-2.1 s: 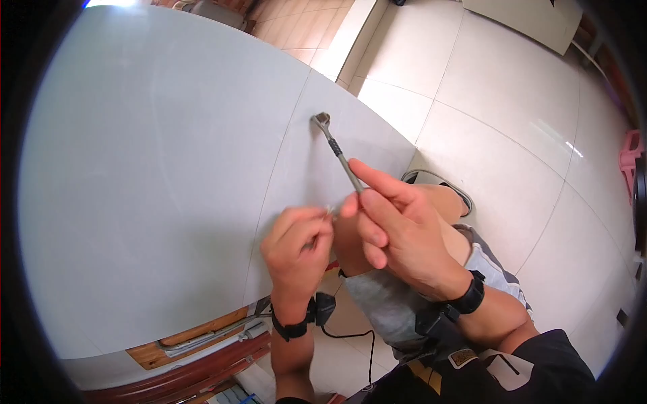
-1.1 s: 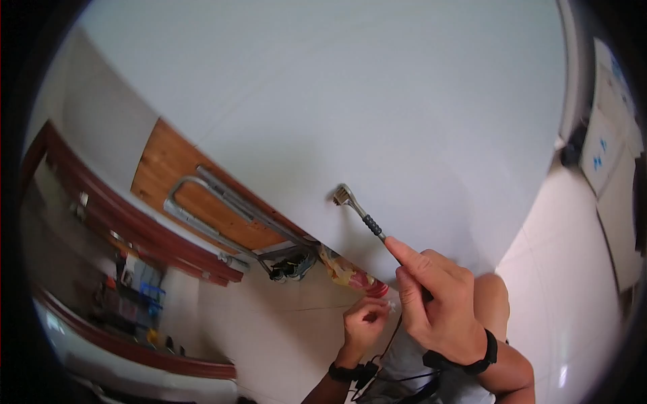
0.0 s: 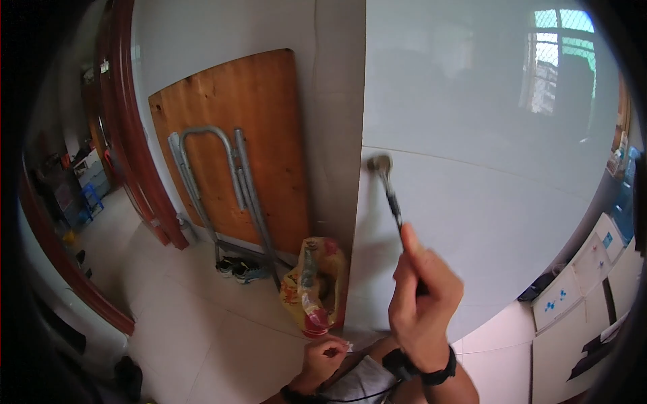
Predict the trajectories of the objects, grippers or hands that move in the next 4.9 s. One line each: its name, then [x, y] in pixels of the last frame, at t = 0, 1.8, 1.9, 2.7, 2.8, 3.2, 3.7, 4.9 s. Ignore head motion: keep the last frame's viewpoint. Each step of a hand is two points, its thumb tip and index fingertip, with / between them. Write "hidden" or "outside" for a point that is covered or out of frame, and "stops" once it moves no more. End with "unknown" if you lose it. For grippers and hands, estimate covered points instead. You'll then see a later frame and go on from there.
small gray brush with black grip: [396, 213] [486, 239] [495, 241] [538, 253] [541, 246] [554, 236] [534, 236] [503, 234]
crumpled white tissue: [349, 346] [503, 168] [516, 174] [500, 195] [498, 198] [490, 207] [546, 205] [426, 212]
left hand: [345, 349]/[343, 349] [490, 170]/[496, 176] [504, 175]/[510, 182] [567, 207]/[572, 214] [544, 211]/[553, 218] [473, 212]/[490, 219] [531, 204]/[545, 212] [417, 219]/[423, 227]
right hand: [408, 270]/[404, 231] [472, 273]/[484, 249] [480, 275]/[491, 252] [522, 282]/[527, 263] [525, 279]/[531, 259] [530, 271]/[541, 250] [508, 280]/[534, 254] [487, 290]/[502, 258]

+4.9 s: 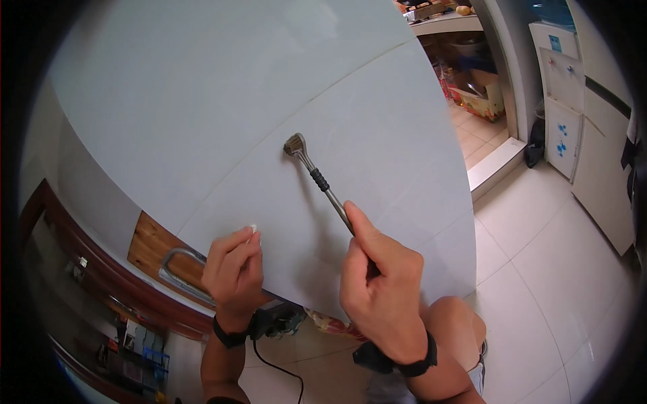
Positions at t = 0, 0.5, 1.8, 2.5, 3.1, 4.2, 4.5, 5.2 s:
small gray brush with black grip: [326, 188] [404, 155] [274, 247] [297, 219] [379, 166] [265, 249] [283, 237] [347, 194]
crumpled white tissue: [254, 229] [258, 184] [324, 325] [327, 333] [315, 318] [317, 327] [332, 323] [356, 337]
left hand: [255, 237]/[254, 244] [260, 196]/[256, 203] [328, 330]/[324, 332] [330, 335]/[324, 336] [315, 319]/[312, 326] [316, 327]/[312, 329] [336, 326]/[332, 330] [356, 336]/[349, 341]
right hand: [360, 249]/[350, 208] [432, 222]/[426, 185] [309, 293]/[291, 262] [317, 280]/[301, 245] [419, 218]/[411, 184] [298, 292]/[279, 263] [316, 275]/[305, 247] [375, 241]/[369, 211]

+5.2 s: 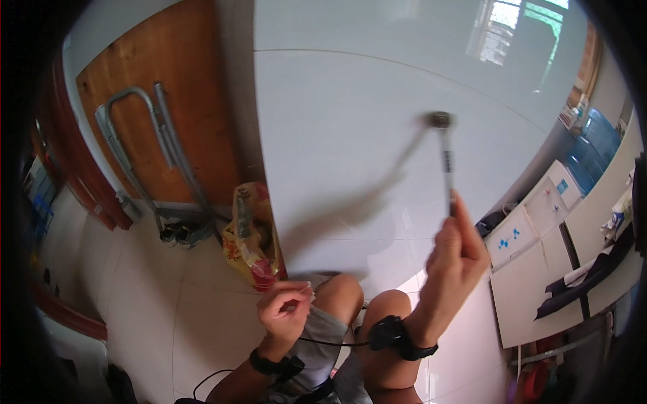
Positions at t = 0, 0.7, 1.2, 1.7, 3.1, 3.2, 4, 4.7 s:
small gray brush with black grip: [448, 171] [506, 198] [513, 208] [504, 203] [504, 208] [503, 207] [482, 198] [463, 187]
crumpled white tissue: [311, 294] [320, 269] [499, 169] [481, 163] [300, 268] [303, 266] [505, 150] [339, 232]
left hand: [309, 292]/[304, 296] [319, 269]/[313, 273] [483, 171]/[495, 175] [465, 166]/[476, 169] [300, 267]/[293, 273] [300, 265]/[293, 272] [499, 146]/[501, 147] [333, 239]/[332, 242]
right hand: [449, 220]/[452, 194] [489, 233]/[494, 215] [502, 240]/[505, 225] [494, 240]/[496, 221] [481, 241]/[487, 216] [482, 241]/[488, 217] [480, 240]/[484, 218] [461, 236]/[468, 208]

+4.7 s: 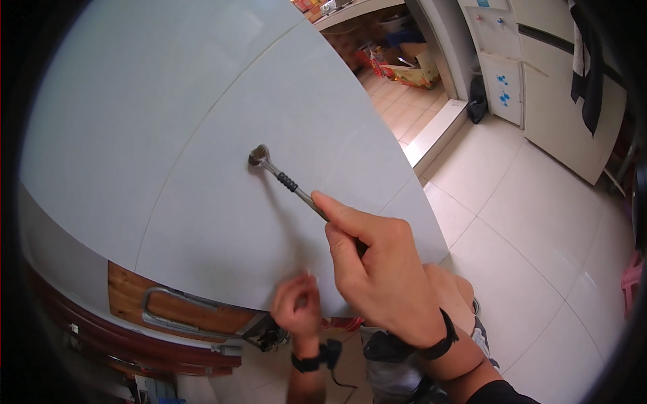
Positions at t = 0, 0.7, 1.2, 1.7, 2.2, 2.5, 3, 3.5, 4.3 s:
small gray brush with black grip: [294, 188] [241, 265] [248, 241] [221, 289] [287, 191] [291, 188] [256, 247] [258, 295] [312, 216]
crumpled white tissue: [310, 275] [320, 320] [321, 324] [302, 322] [241, 310] [169, 254] [292, 317] [305, 321] [328, 324]
left hand: [312, 282]/[309, 288] [315, 323]/[313, 329] [321, 326]/[317, 331] [299, 323]/[296, 328] [240, 312]/[238, 324] [177, 261]/[172, 273] [290, 319]/[288, 327] [305, 323]/[302, 332] [326, 326]/[324, 335]
right hand: [345, 225]/[332, 188] [288, 280]/[268, 255] [283, 282]/[262, 256] [263, 302]/[236, 277] [311, 238]/[305, 205] [316, 237]/[309, 205] [284, 278]/[271, 257] [292, 308]/[274, 287] [324, 268]/[320, 240]

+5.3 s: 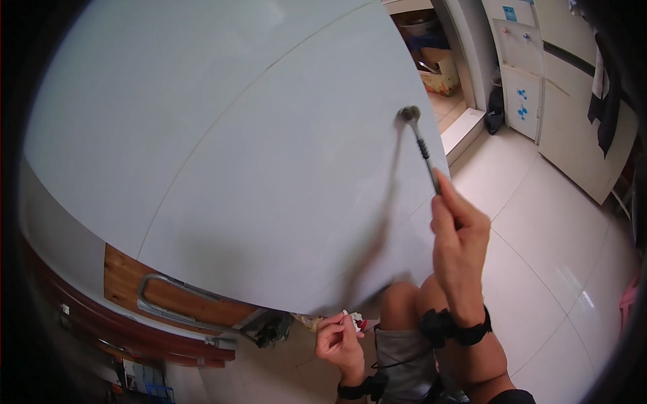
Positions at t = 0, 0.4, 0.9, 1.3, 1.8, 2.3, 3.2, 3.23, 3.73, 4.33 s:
small gray brush with black grip: [426, 158] [404, 167] [426, 158] [424, 157] [402, 178] [413, 178] [345, 247] [361, 229] [314, 283] [300, 300]
crumpled white tissue: [355, 319] [358, 317] [362, 323] [342, 316] [333, 272] [319, 205] [284, 208] [288, 207] [261, 307] [265, 325]
left hand: [349, 319]/[344, 327] [353, 318]/[348, 327] [355, 321]/[351, 331] [334, 314]/[331, 327] [399, 101]/[400, 101] [316, 218]/[318, 223] [291, 221]/[288, 234] [292, 219]/[289, 233] [265, 310]/[267, 322] [268, 324]/[265, 338]
right hand: [428, 210]/[426, 182] [423, 208]/[420, 180] [428, 204]/[424, 182] [425, 204]/[419, 181] [412, 214]/[413, 189] [407, 217]/[409, 194] [374, 272]/[367, 241] [379, 266]/[373, 234] [344, 308]/[329, 281] [340, 311]/[322, 289]

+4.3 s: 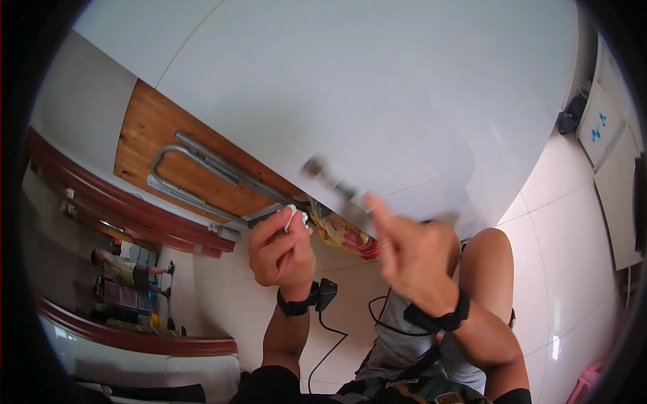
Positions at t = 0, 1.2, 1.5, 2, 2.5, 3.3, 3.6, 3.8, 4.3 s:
small gray brush with black grip: [352, 196] [354, 205] [358, 218] [449, 164] [465, 160] [524, 147] [512, 152] [415, 187] [489, 159]
crumpled white tissue: [296, 215] [344, 234] [343, 237] [341, 238] [388, 130] [376, 200] [373, 214] [359, 235] [364, 245]
left hand: [299, 216]/[290, 232] [352, 236]/[346, 246] [342, 241]/[340, 250] [341, 239]/[334, 248] [390, 133]/[381, 147] [506, 112]/[516, 116] [370, 215]/[368, 224] [365, 262]/[363, 268] [362, 241]/[356, 247]
right hand: [393, 225]/[384, 189] [382, 229]/[376, 201] [376, 248]/[371, 218] [441, 202]/[443, 177] [455, 198]/[454, 174] [509, 167]/[499, 156] [496, 177]/[487, 163] [423, 214]/[418, 199] [471, 183]/[461, 175]

